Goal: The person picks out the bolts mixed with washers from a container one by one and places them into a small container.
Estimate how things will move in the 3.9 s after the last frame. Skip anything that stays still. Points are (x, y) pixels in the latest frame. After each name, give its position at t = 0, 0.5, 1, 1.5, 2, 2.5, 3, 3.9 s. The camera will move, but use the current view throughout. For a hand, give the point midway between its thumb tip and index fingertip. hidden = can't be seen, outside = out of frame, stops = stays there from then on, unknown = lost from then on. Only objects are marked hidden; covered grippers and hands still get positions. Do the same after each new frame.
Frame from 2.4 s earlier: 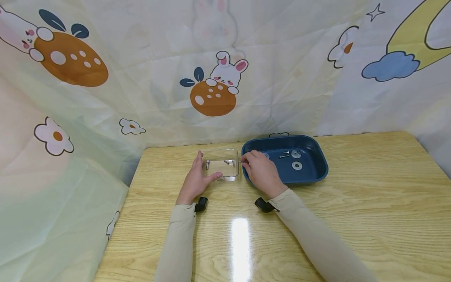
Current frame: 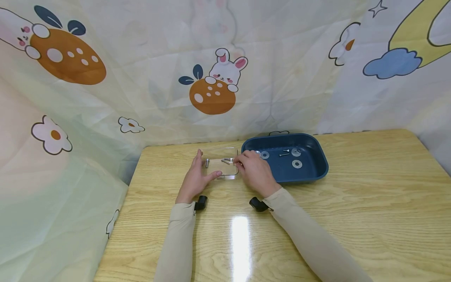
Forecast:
slender silver bolt: (230, 160) (224, 172) stops
right hand: (236, 164) (248, 163) (260, 161) (270, 158) (278, 157) (282, 156) (284, 156) (286, 158)

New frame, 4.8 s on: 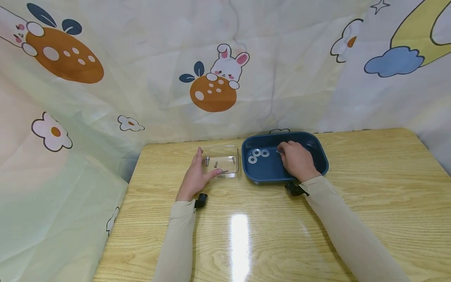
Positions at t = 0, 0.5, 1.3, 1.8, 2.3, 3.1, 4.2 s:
long silver bolt: (280, 153) (274, 153) (266, 152) (258, 154) (253, 155) (241, 157) (231, 160)
right hand: (283, 152) (277, 153) (268, 153) (261, 154) (254, 156) (242, 158) (233, 162)

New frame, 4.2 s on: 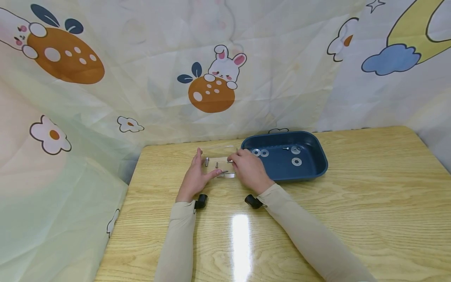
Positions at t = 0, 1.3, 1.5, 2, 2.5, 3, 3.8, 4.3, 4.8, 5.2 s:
right hand: (232, 162) (231, 164) (232, 163) (237, 160) (248, 157) (263, 151) (277, 150) (282, 148) stops

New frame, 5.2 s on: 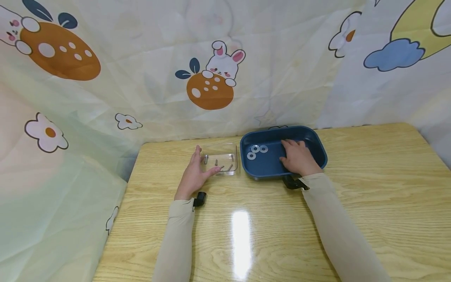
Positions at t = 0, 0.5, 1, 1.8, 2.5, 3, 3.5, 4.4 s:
short dark bolt: (285, 148) (285, 151) (285, 153) (285, 152) (276, 151) (265, 151) (255, 154) (239, 158)
right hand: (284, 149) (285, 151) (287, 154) (286, 153) (278, 151) (266, 153) (255, 154) (239, 158)

